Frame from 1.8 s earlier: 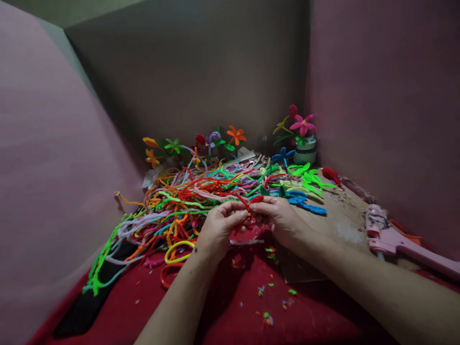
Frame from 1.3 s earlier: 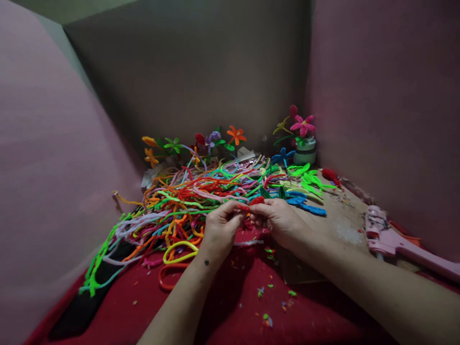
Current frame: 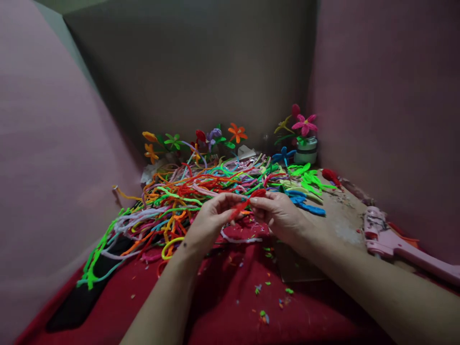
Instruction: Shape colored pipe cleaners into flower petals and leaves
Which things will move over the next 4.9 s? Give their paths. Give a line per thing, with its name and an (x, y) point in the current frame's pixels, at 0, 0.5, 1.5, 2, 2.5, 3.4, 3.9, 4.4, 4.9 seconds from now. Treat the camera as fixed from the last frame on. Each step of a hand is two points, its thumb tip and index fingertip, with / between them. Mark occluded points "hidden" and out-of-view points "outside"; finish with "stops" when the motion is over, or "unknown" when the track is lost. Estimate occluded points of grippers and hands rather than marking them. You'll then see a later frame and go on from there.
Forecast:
red pipe cleaner petal: (255, 196) (253, 201) (258, 200) (257, 196) (259, 193) (238, 201) (233, 200) stops
left hand: (243, 211)/(244, 204) (248, 215)/(251, 225) (252, 216)/(253, 223) (250, 216)/(252, 222) (247, 217)/(249, 218) (244, 204)/(244, 212) (243, 205)/(241, 212) (240, 203)/(236, 211) (244, 204)/(241, 210)
right hand: (251, 202)/(255, 205) (248, 209)/(247, 212) (248, 204)/(249, 208) (248, 204)/(250, 207) (249, 202)/(254, 207) (242, 223)/(250, 231) (241, 222)/(241, 228) (240, 221)/(242, 225) (242, 218)/(246, 229)

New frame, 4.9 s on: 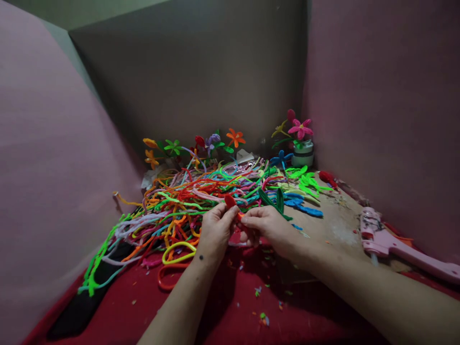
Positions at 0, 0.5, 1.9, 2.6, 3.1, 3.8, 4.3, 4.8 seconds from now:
red pipe cleaner petal: (230, 202) (229, 201) (257, 199) (245, 195) (299, 187) hidden hidden hidden
long red pipe cleaner: hidden hidden hidden hidden hidden hidden (199, 183) (203, 145)
left hand: (241, 207)/(239, 213) (239, 206)/(237, 212) (253, 217)/(247, 225) (244, 210)/(241, 214) (289, 192)/(288, 197) (300, 252)/(309, 252) (189, 183)/(191, 182) (178, 157)/(179, 160)
right hand: (240, 220)/(244, 231) (238, 225)/(241, 230) (248, 200)/(250, 208) (252, 205)/(245, 187) (236, 262)/(220, 256) (268, 155)/(258, 163) (266, 195)/(261, 202) (262, 202)/(259, 210)

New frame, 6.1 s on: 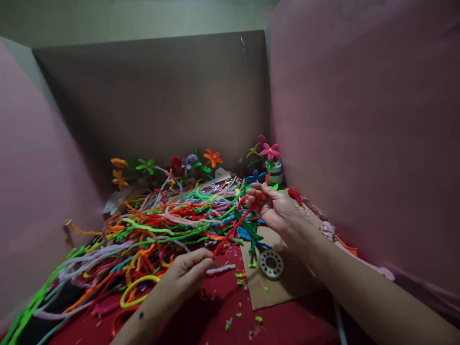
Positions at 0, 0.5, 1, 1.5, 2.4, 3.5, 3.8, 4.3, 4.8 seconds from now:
long red pipe cleaner: (242, 218) (224, 224) (219, 231) (228, 223) (232, 227) (232, 228) (230, 230) (228, 236) (227, 225)
scissors with red and yellow handles: (142, 301) (142, 301) (157, 300) (176, 287) (208, 265) (210, 261) (209, 262) (205, 261) (180, 296)
left hand: (214, 258)/(210, 272) (164, 278)/(170, 283) (144, 308)/(159, 296) unknown
right hand: (262, 184)/(258, 183) (246, 198)/(245, 199) (230, 224)/(229, 222) (234, 220)/(237, 219) (232, 230)/(236, 228) (232, 233)/(235, 230) (231, 233)/(235, 231) (229, 240)/(230, 237) (240, 222)/(245, 220)

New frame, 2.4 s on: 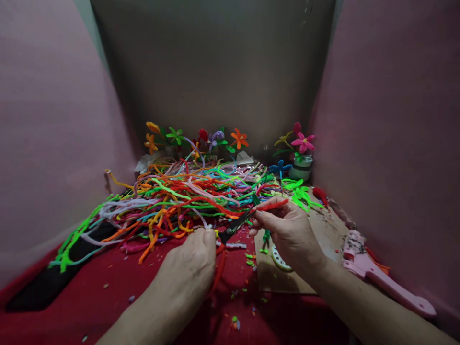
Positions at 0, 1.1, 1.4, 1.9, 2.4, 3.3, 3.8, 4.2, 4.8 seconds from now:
long red pipe cleaner: (257, 208) (257, 209) (254, 211) (251, 216) (250, 206) (244, 203) (234, 201) (234, 213) (235, 227)
scissors with red and yellow handles: (224, 239) (224, 235) (224, 236) (220, 235) (192, 258) (203, 233) stops
left hand: (199, 252)/(208, 256) (202, 250)/(213, 245) (203, 249)/(212, 246) (199, 247)/(208, 249) (181, 263)/(179, 267) (216, 195)/(218, 198) (189, 192)/(194, 188) (179, 187)/(183, 184) (176, 198)/(180, 201)
right hand: (257, 212)/(261, 210) (256, 214)/(260, 212) (254, 214)/(259, 213) (251, 220)/(254, 218) (264, 206)/(270, 205) (266, 199)/(268, 200) (278, 181)/(281, 185) (279, 186)/(275, 186) (292, 188)/(289, 185)

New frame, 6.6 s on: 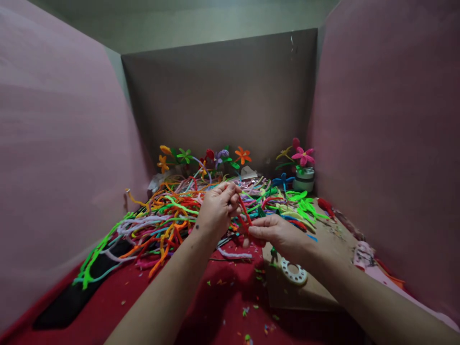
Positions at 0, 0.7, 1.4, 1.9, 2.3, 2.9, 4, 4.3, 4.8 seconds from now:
long red pipe cleaner: (245, 213) (253, 201) (239, 207) (240, 206) (242, 204) (242, 204) (243, 206) (246, 204) (265, 202)
left hand: (241, 182)/(239, 191) (212, 187)/(212, 187) (249, 209)/(254, 216) (249, 205)/(253, 206) (258, 215)/(258, 215) (258, 214)/(256, 219) (256, 213)/(250, 219) (258, 213)/(253, 219) (268, 225)/(264, 234)
right hand: (248, 229)/(249, 245) (257, 214)/(260, 229) (260, 226)/(256, 230) (259, 224)/(257, 222) (255, 229)/(257, 240) (258, 227)/(256, 237) (255, 226)/(254, 235) (256, 225)/(257, 232) (262, 216)/(263, 217)

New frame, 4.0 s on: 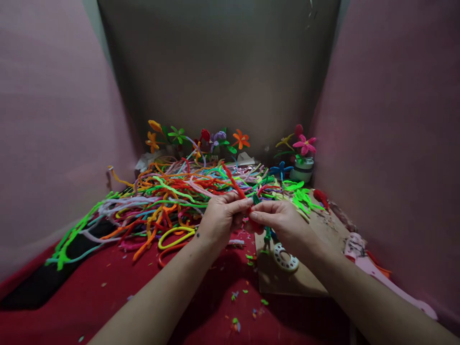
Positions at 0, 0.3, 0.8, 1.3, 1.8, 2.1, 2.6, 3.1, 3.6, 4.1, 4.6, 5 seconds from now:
long red pipe cleaner: (239, 191) (242, 189) (264, 188) (263, 188) (253, 195) (254, 196) (258, 207) (254, 205) (242, 224) (245, 225) (251, 203) (255, 198)
left hand: (252, 199)/(245, 206) (255, 200)/(249, 205) (265, 213)/(260, 221) (266, 215)/(256, 223) (249, 203)/(249, 199) (251, 210)/(254, 209) (250, 220)/(248, 226) (248, 221)/(245, 227) (252, 221)/(240, 227) (255, 219)/(260, 219) (254, 214)/(248, 225) (251, 212)/(250, 216)
right hand: (250, 213)/(249, 222) (252, 212)/(252, 219) (259, 202)/(260, 204) (260, 203)/(260, 206) (252, 213)/(255, 215) (254, 218)/(258, 224) (251, 227)/(257, 233) (252, 225)/(255, 229) (259, 227)/(254, 234) (259, 219)/(257, 222) (256, 223)/(252, 228) (255, 217)/(255, 224)

